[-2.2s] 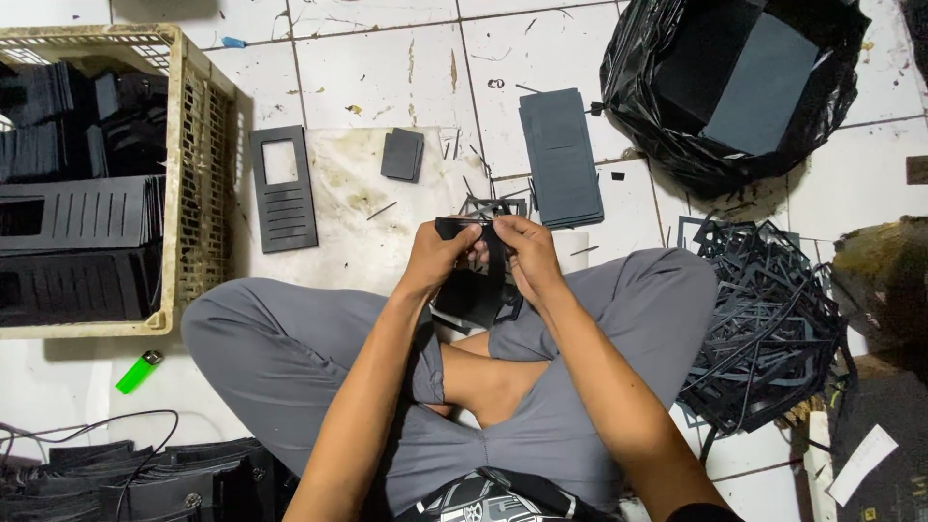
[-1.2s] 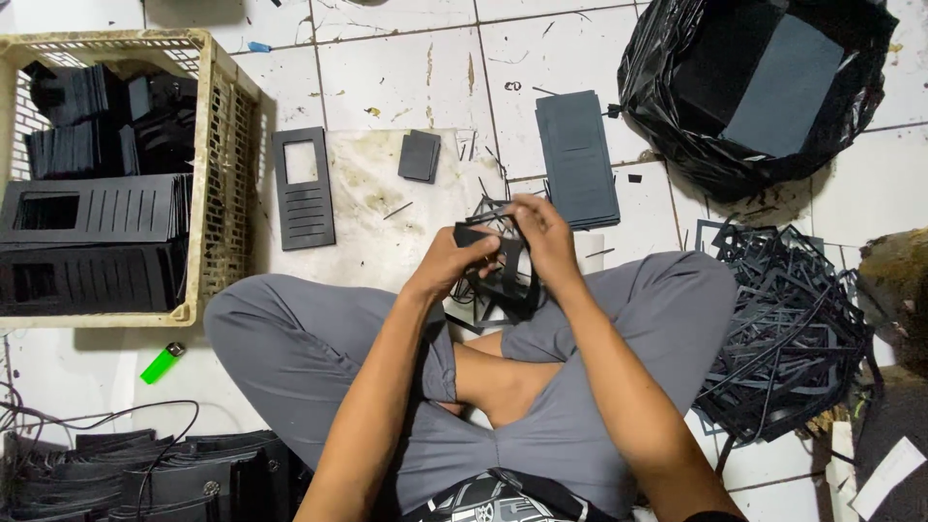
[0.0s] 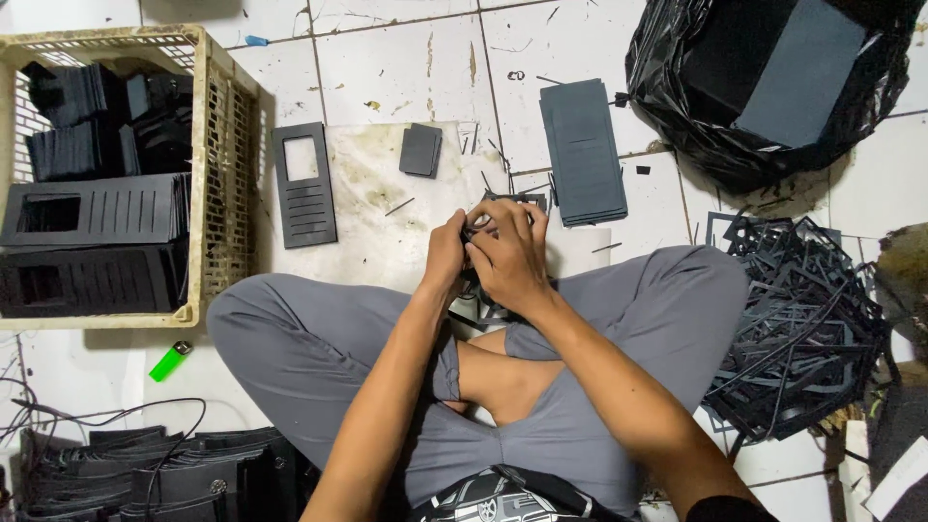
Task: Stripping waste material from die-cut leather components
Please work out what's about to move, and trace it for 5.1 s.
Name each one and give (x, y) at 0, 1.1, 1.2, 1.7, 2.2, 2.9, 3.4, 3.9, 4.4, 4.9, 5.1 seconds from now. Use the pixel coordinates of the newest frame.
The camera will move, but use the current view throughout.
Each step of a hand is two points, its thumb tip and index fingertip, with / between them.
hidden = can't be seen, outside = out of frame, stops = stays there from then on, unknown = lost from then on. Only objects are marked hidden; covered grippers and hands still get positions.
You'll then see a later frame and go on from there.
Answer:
black slotted leather panel with window: (483, 261) (533, 241) (513, 242) (440, 202) (367, 157) (503, 217) (494, 221) (484, 215) stops
thin black leather waste border: hidden (510, 201) (520, 194) (521, 229) (521, 229) hidden hidden hidden hidden hidden hidden
left hand: (462, 215)/(476, 225) (521, 245)/(508, 253) (503, 221)/(501, 221) (431, 196)/(438, 205) (358, 179)/(368, 184) (475, 215)/(485, 220) (486, 221)/(486, 219) (473, 211)/(472, 208) (490, 222)/(485, 222) stops
right hand: (463, 241)/(477, 247) (597, 176)/(554, 178) (582, 184)/(531, 182) (491, 260)/(482, 249) (483, 302)/(477, 294) (505, 226)/(505, 215) (496, 235)/(499, 235) (505, 224)/(500, 223) (503, 229)/(501, 227) stops

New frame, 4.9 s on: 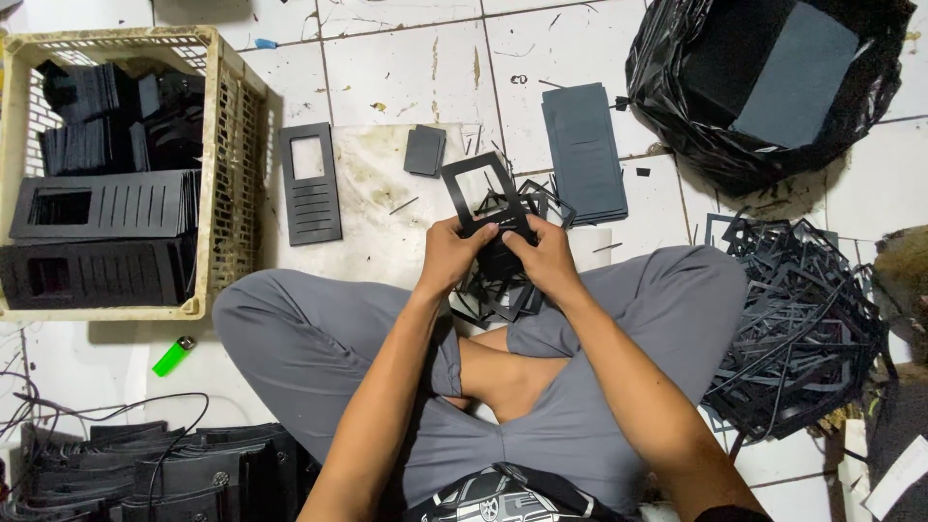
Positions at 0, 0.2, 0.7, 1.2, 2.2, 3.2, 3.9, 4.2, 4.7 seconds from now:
left hand: (493, 230)/(487, 229) (495, 226)/(492, 230) (480, 211)/(478, 211) (498, 226)/(494, 234) (497, 224)/(493, 228) (498, 223)/(491, 229) (487, 211)/(482, 212) (500, 218)/(490, 220) (493, 218)/(492, 225)

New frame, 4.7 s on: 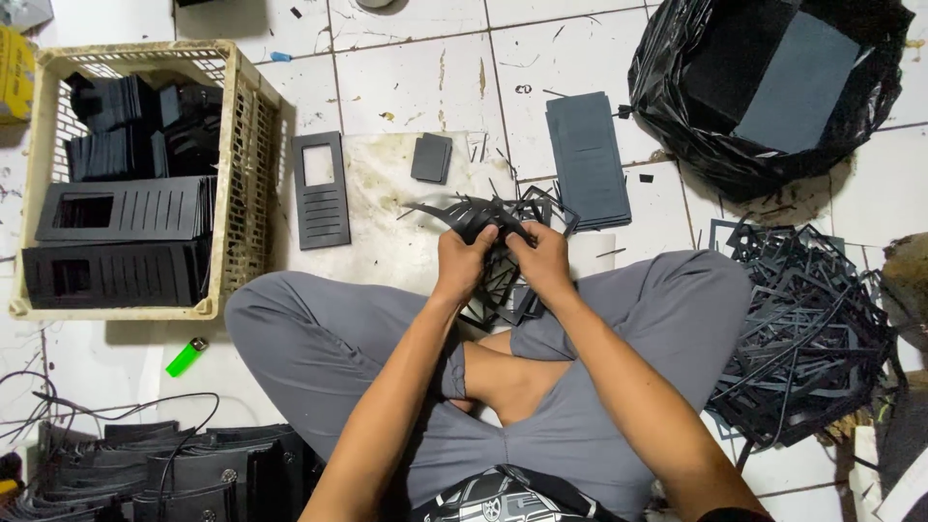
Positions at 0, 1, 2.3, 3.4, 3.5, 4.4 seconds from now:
left hand: (495, 224)/(494, 231) (503, 227)/(500, 233) (450, 215)/(458, 214) (476, 217)/(477, 209) stops
right hand: (512, 238)/(509, 240) (513, 240)/(511, 242) (517, 252)/(515, 229) (517, 233)/(523, 197) (519, 229)/(526, 192) (508, 226)/(504, 221)

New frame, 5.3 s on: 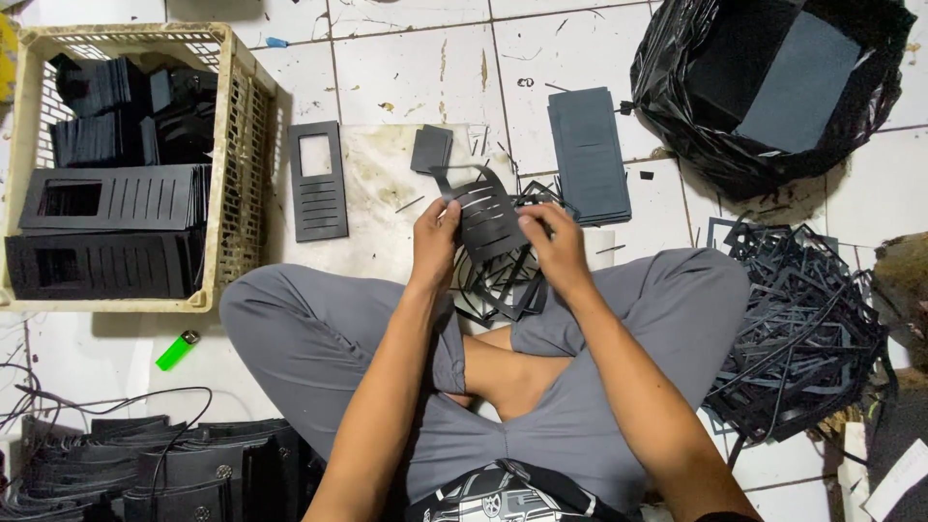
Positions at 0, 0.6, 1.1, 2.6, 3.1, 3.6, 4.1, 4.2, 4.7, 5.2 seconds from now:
left hand: (453, 203)/(460, 195) (482, 214)/(480, 198) (479, 214)/(483, 202) (478, 211)/(473, 196) (483, 219)/(476, 203) (473, 220)/(465, 208) (479, 215)/(470, 199) (479, 214)/(469, 198) (483, 224)/(479, 214) (483, 221)/(477, 210)
right hand: (521, 220)/(517, 218) (515, 224)/(511, 218) (520, 218)/(518, 217) (514, 227)/(515, 228) (509, 232)/(528, 190) (521, 220)/(519, 222) (523, 226)/(508, 220) (522, 222)/(505, 220) (503, 240)/(518, 209) (502, 229)/(505, 228)

